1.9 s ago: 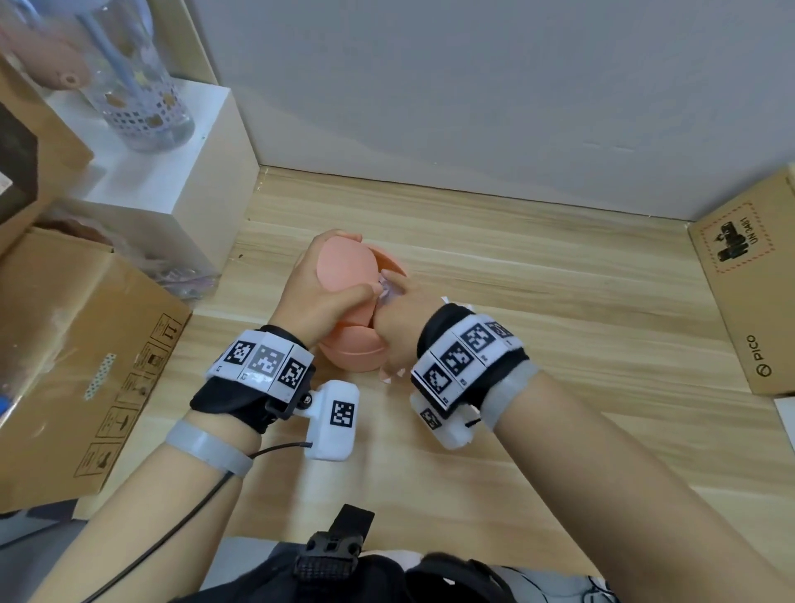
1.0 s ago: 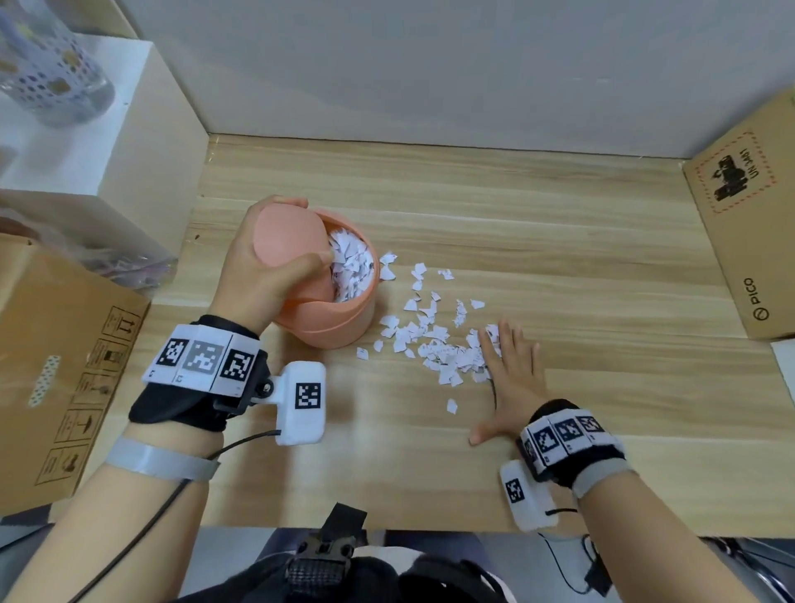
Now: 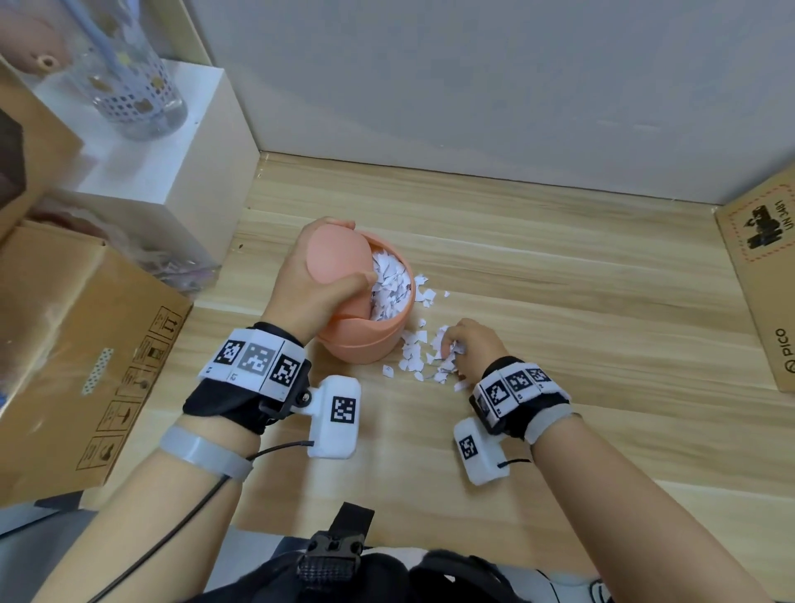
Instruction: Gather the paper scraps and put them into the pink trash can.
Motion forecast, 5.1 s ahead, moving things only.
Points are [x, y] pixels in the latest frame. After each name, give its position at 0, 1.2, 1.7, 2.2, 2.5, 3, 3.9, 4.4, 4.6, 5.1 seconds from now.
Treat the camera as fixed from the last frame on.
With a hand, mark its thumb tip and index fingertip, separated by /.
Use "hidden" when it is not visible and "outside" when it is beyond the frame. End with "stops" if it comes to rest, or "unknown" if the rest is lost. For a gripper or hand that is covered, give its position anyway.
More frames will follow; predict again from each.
pink trash can with swing lid: [363, 296] [349, 296] [348, 297] [307, 285] [301, 289] [294, 282] [353, 284] [356, 288] [357, 290] [345, 292]
white paper scraps: [435, 352] [419, 358] [419, 358] [419, 358] [410, 341] [393, 359] [411, 361] [426, 371] [447, 355] [393, 266]
left hand: [375, 279]/[351, 225] [376, 276]/[356, 217] [372, 275]/[353, 219] [312, 258]/[291, 210] [302, 267]/[280, 218] [294, 265]/[273, 217] [365, 267]/[341, 213] [365, 268]/[345, 217] [369, 267]/[352, 216] [378, 266]/[357, 212]
right hand: [465, 353]/[443, 356] [395, 373]/[382, 322] [388, 343]/[377, 323] [486, 413]/[485, 411] [418, 363]/[415, 357] [361, 313]/[363, 261] [407, 399]/[402, 337] [444, 372]/[432, 371] [449, 331]/[443, 334] [378, 279]/[372, 261]

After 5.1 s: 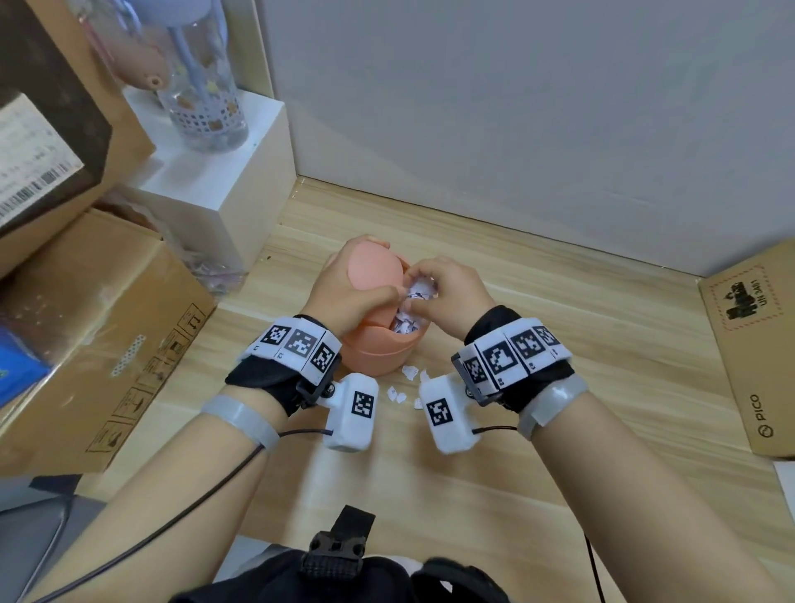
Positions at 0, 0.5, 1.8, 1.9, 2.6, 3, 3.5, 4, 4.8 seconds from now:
white paper scraps: [420, 292] [417, 391] [419, 386] [408, 385] [419, 386] [411, 296] [417, 401] stops
right hand: [405, 302]/[401, 286] [402, 389]/[395, 340] [412, 425]/[427, 370] [390, 414]/[409, 370] [414, 372]/[413, 375] [413, 307]/[404, 290] [466, 371]/[470, 361] [466, 380]/[468, 388] [449, 316]/[454, 319]

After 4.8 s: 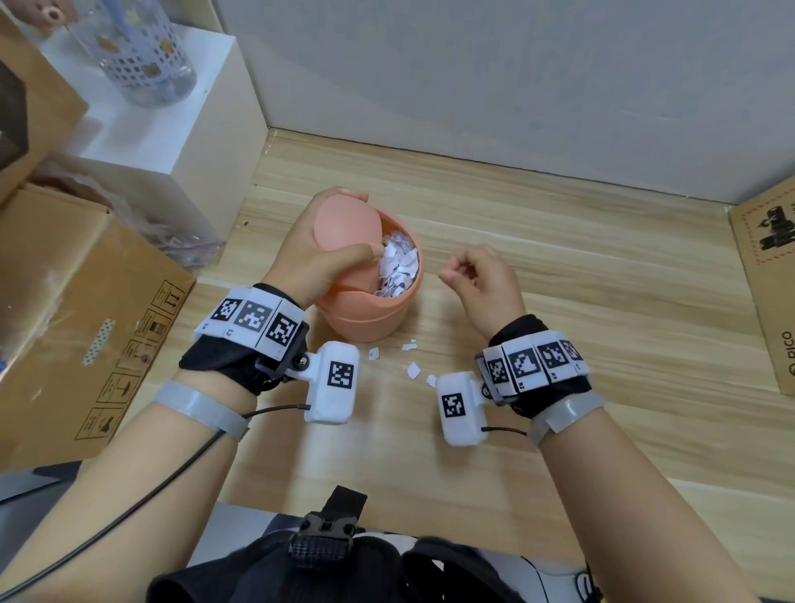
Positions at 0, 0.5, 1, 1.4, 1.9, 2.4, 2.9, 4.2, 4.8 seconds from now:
pink trash can with swing lid: [368, 271] [359, 270] [367, 272] [367, 270] [366, 269] [363, 268] [359, 266] [359, 277] [356, 284]
white paper scraps: [414, 367] [414, 367] [424, 374] [414, 368] [409, 341] [375, 351] [372, 358] [403, 260] [391, 260]
left hand: [382, 249]/[365, 197] [383, 248]/[366, 195] [382, 251]/[365, 197] [383, 251]/[362, 197] [383, 251]/[362, 198] [380, 246]/[359, 196] [373, 247]/[353, 194] [392, 258]/[384, 197] [374, 262]/[367, 204]
right hand: [441, 272]/[445, 275] [393, 249]/[398, 248] [426, 393]/[431, 379] [411, 375]/[412, 363] [405, 345]/[413, 338] [377, 352]/[383, 352] [368, 359]/[379, 364] [401, 337]/[392, 308] [397, 315]/[385, 302]

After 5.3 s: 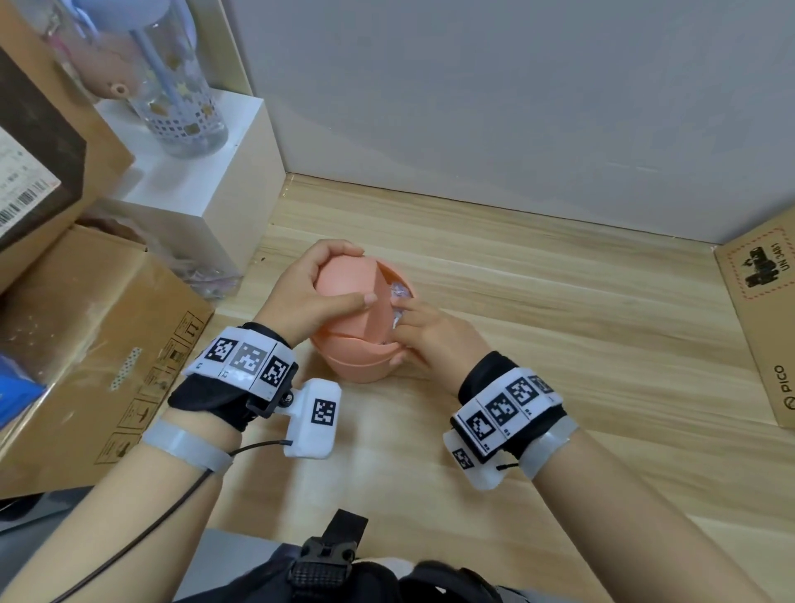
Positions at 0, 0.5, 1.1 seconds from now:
pink trash can with swing lid: [361, 320] [310, 318] [343, 322]
left hand: [375, 301]/[361, 253] [318, 295]/[301, 255] [350, 293]/[343, 248]
right hand: [381, 358]/[389, 356] [321, 366]/[329, 351] [387, 376]/[382, 355]

